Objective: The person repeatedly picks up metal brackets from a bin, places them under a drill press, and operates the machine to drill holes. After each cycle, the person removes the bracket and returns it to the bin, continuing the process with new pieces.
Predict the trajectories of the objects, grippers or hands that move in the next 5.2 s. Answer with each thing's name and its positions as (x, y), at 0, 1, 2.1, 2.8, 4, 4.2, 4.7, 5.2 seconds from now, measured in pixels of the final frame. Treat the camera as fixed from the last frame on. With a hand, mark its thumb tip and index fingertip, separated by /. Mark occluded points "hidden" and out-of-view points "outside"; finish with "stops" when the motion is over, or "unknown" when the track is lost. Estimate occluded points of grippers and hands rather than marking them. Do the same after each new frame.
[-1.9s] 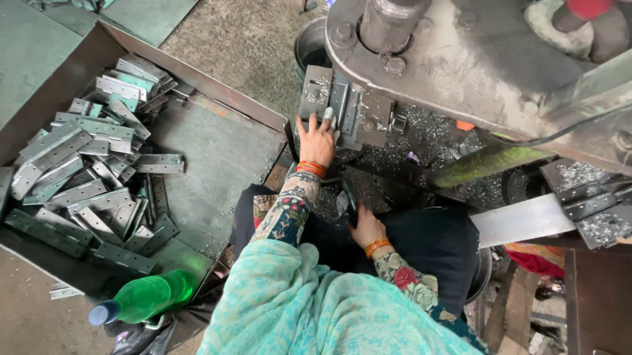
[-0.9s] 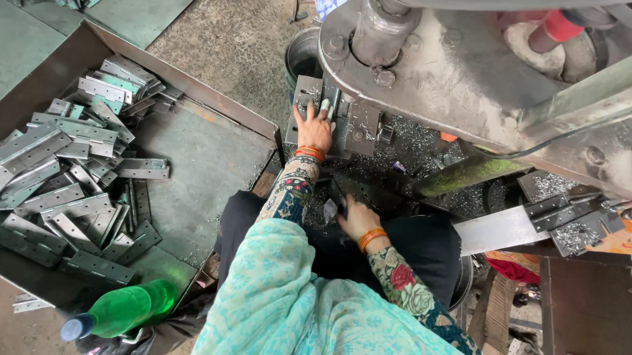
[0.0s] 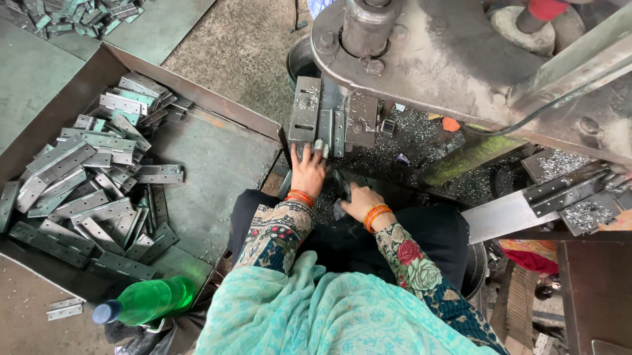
steel hinge bracket: (332, 133) (341, 141) (334, 116) (331, 105) (325, 104) stops
steel hinge bracket: (158, 244) (158, 244) (158, 244) (158, 244) (158, 244) (148, 253) (147, 251) (154, 253)
bent metal lever handle: (342, 184) (352, 195) (350, 196) (345, 209) (340, 190) stops
left hand: (323, 167)/(323, 154) (311, 146)/(304, 127) (332, 140)/(328, 135) (331, 136)/(331, 130) (197, 203)/(187, 198) (182, 226)/(178, 224) (164, 236)/(158, 234) (182, 225)/(179, 220)
right hand: (341, 203)/(352, 190) (368, 150)/(370, 145) (350, 217)/(358, 192) (341, 228)/(353, 200) (348, 208)/(357, 186) stops

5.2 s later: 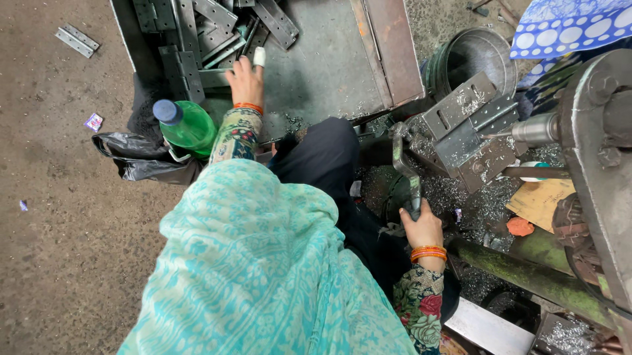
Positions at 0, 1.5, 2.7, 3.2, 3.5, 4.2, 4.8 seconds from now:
steel hinge bracket: (219, 77) (499, 138) (494, 124) (493, 126) (501, 121) (497, 122) (482, 151)
bent metal lever handle: (414, 187) (425, 196) (405, 197) (413, 194) (397, 202) (393, 205) (428, 193)
left hand: (255, 75)/(256, 67) (449, 139)/(466, 129) (454, 140)/(454, 131) (459, 138)/(458, 134) (457, 144)/(456, 136) (459, 135)/(463, 126) (433, 159)/(434, 152)
right hand: (402, 208)/(424, 197) (410, 211)/(428, 203) (389, 209)/(413, 201) (399, 209)/(415, 202) (381, 210)/(398, 209) (379, 212)/(401, 205) (415, 202)/(429, 200)

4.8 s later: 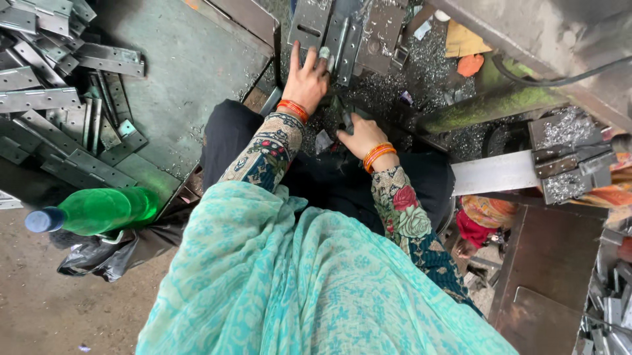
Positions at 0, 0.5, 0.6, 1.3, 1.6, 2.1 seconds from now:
steel hinge bracket: (342, 45) (352, 59) (359, 54) (333, 43) (334, 36) (338, 21)
bent metal lever handle: (344, 114) (346, 132) (346, 132) (341, 125) (331, 139) (333, 144)
left hand: (324, 81)/(322, 74) (331, 49)/(328, 40) (334, 40)/(335, 31) (320, 76)/(321, 61) (322, 72)/(322, 61) (327, 52)/(326, 44)
right hand: (337, 132)/(351, 119) (374, 79)/(380, 67) (382, 68)/(388, 63) (337, 111)/(342, 89) (322, 157)/(338, 133) (325, 160)/(342, 135)

